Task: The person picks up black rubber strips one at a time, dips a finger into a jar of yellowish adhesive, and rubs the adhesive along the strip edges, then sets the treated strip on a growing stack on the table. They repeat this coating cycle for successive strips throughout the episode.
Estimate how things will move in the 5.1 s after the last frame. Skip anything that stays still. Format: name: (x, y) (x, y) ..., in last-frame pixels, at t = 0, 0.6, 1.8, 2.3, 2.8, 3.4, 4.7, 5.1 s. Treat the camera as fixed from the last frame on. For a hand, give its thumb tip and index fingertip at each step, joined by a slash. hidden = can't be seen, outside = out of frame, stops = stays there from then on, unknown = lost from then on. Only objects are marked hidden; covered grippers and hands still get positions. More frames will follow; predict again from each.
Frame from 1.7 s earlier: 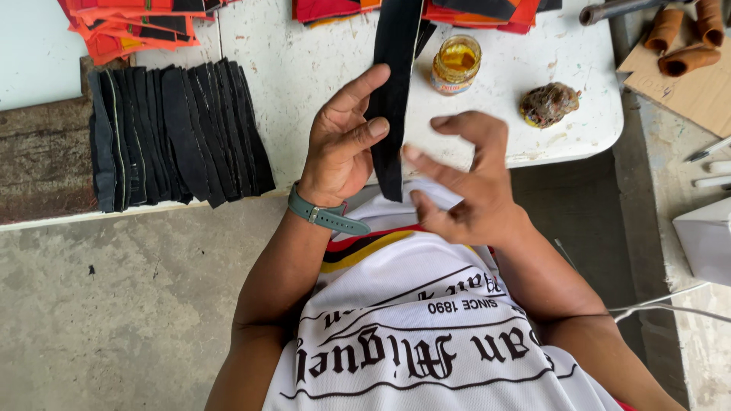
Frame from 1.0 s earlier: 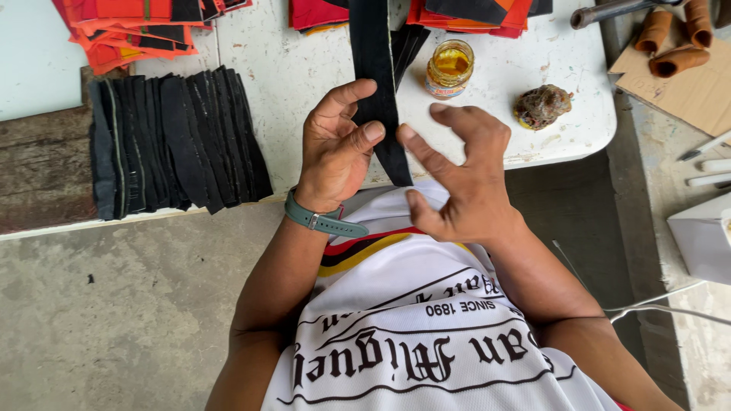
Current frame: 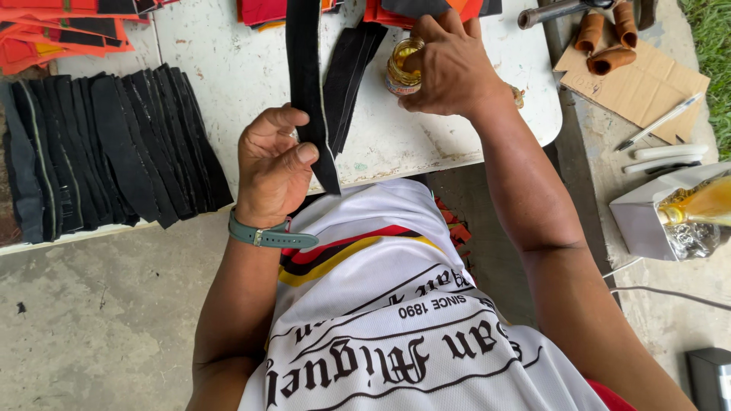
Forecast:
black rubber strip: (306, 74) (344, 63) (330, 66) (332, 59) (335, 62) (332, 59) (347, 67) (358, 73)
left hand: (312, 150)/(303, 120) (340, 145)/(335, 100) (327, 135)/(320, 101) (329, 139)/(325, 77) (331, 131)/(326, 70) (331, 129)/(325, 73) (337, 142)/(338, 89) (338, 158)/(343, 112)
right hand: (405, 102)/(413, 59) (399, 193)/(377, 128) (423, 84)/(424, 61) (405, 138)/(396, 89) (384, 205)/(355, 139) (378, 185)/(358, 153) (378, 226)/(367, 196) (378, 157)/(366, 110)

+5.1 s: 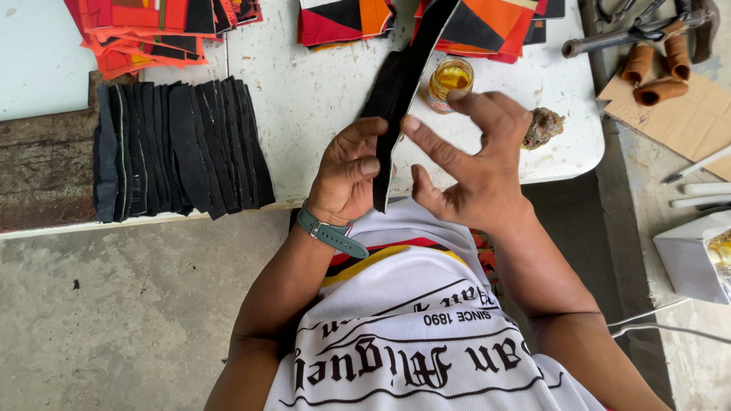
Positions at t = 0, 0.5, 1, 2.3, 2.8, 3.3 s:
black rubber strip: (402, 91) (405, 97) (406, 107) hidden (177, 140) (174, 140)
left hand: (375, 168)/(384, 126) (399, 174)/(400, 134) (396, 156)/(374, 116) (112, 94)/(107, 94) (177, 183)/(171, 164) (285, 152)/(272, 128)
right hand: (414, 169)/(406, 124) (474, 101)/outside (411, 163)/(477, 53) (454, 180)/(522, 94) (437, 191)/(486, 96) (427, 190)/(470, 102)

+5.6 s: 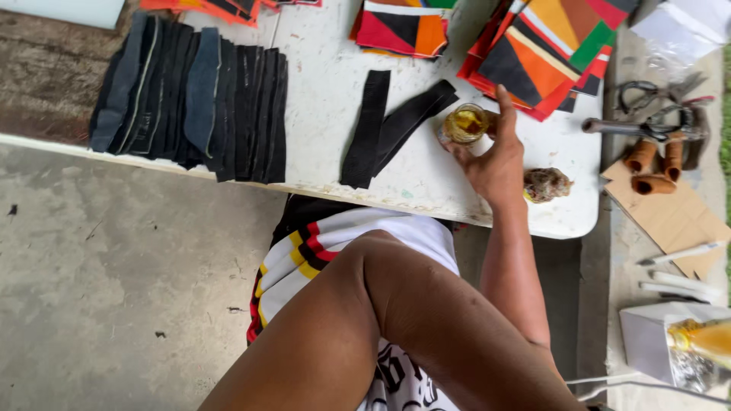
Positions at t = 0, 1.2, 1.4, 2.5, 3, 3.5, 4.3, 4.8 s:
black rubber strip: (367, 128) (364, 114) (371, 116) (403, 182) (408, 181) (397, 184) (385, 185) (384, 185)
right hand: (451, 148)/(504, 87) (442, 161)/(456, 133) (452, 160)/(465, 123) (472, 187)/(496, 133) (494, 209)/(490, 135) (470, 194)/(480, 124) (434, 215)/(446, 155) (424, 197)/(434, 144)

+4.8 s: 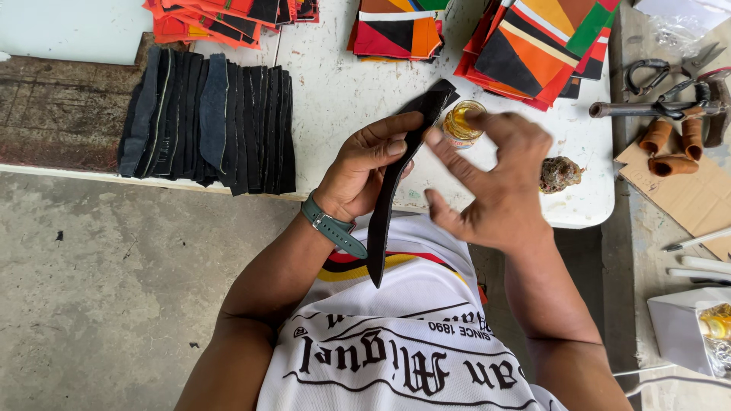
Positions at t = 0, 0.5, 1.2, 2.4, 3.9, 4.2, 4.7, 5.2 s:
black rubber strip: (388, 186) (394, 176) (392, 146) (410, 118) (413, 98) (394, 106) (392, 94) (391, 95)
left hand: (400, 145)/(416, 117) (400, 147)/(414, 116) (396, 143)/(400, 109) (390, 150)/(407, 104) (394, 162)/(411, 91) (400, 147)/(395, 94) (402, 152)/(389, 80) (397, 156)/(391, 80)
right hand: (427, 195)/(431, 142) (421, 203)/(421, 158) (449, 175)/(450, 147) (447, 203)/(452, 131) (415, 242)/(406, 213) (432, 206)/(431, 159) (425, 209)/(424, 173) (421, 207)/(413, 172)

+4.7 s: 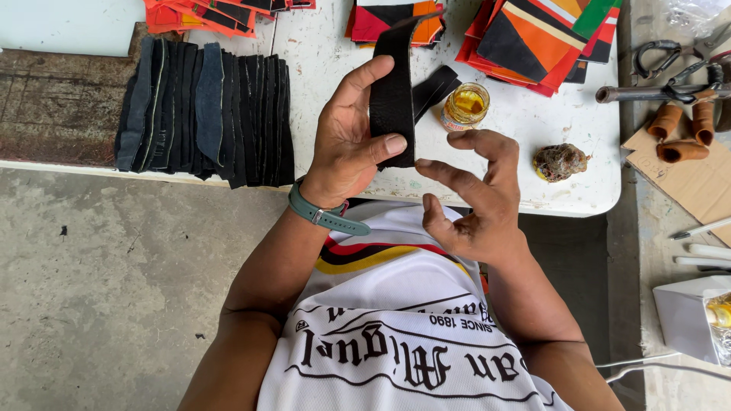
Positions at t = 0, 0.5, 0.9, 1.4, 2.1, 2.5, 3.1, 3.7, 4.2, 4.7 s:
black rubber strip: (391, 82) (390, 83) (401, 79) (411, 95) (421, 109) (426, 121) (415, 156) (364, 104) (259, 104) (178, 104)
left hand: (402, 142)/(388, 68) (396, 146)/(390, 67) (395, 149)/(400, 72) (391, 156)/(409, 84) (397, 156)/(413, 101) (398, 168)/(416, 114) (402, 178)/(423, 112) (355, 128)/(347, 80) unknown
right hand: (426, 200)/(425, 163) (422, 198)/(414, 163) (426, 183)/(409, 152) (436, 171)/(415, 140) (442, 186)/(427, 161) (459, 157)/(448, 120) (453, 171)/(440, 141) (485, 152)/(506, 102) (507, 176)/(545, 128) (485, 183)/(513, 137)

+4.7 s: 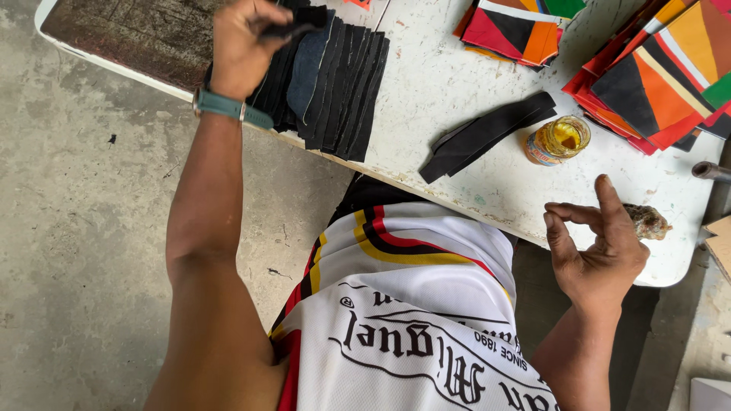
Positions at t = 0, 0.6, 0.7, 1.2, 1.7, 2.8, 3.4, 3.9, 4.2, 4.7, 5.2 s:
black rubber strip: (283, 51) (305, 63) stops
black rubber strip: (485, 132) (485, 132) (485, 132) (494, 128) (468, 113) (477, 186) (469, 194) (470, 193) (474, 191) (464, 158) (462, 153)
left hand: (301, 31)/(298, 20) (246, 70)/(263, 55) (302, 76)/(308, 62) (494, 143)/(485, 117) (477, 113)/(486, 69) (497, 164)/(529, 125) (500, 161)/(532, 123) (499, 164)/(529, 127) (505, 163)/(534, 127) (453, 158)/(479, 127) (453, 159)/(478, 125)
right hand: (552, 220)/(602, 183) (558, 194)/(612, 155) (559, 177)/(595, 139) (524, 169)/(547, 142) (548, 178)/(574, 146) (536, 200)/(582, 132) (509, 219)/(534, 169) (516, 211)/(548, 163) (499, 223)/(523, 180) (548, 166)/(566, 130) (530, 166)/(550, 137)

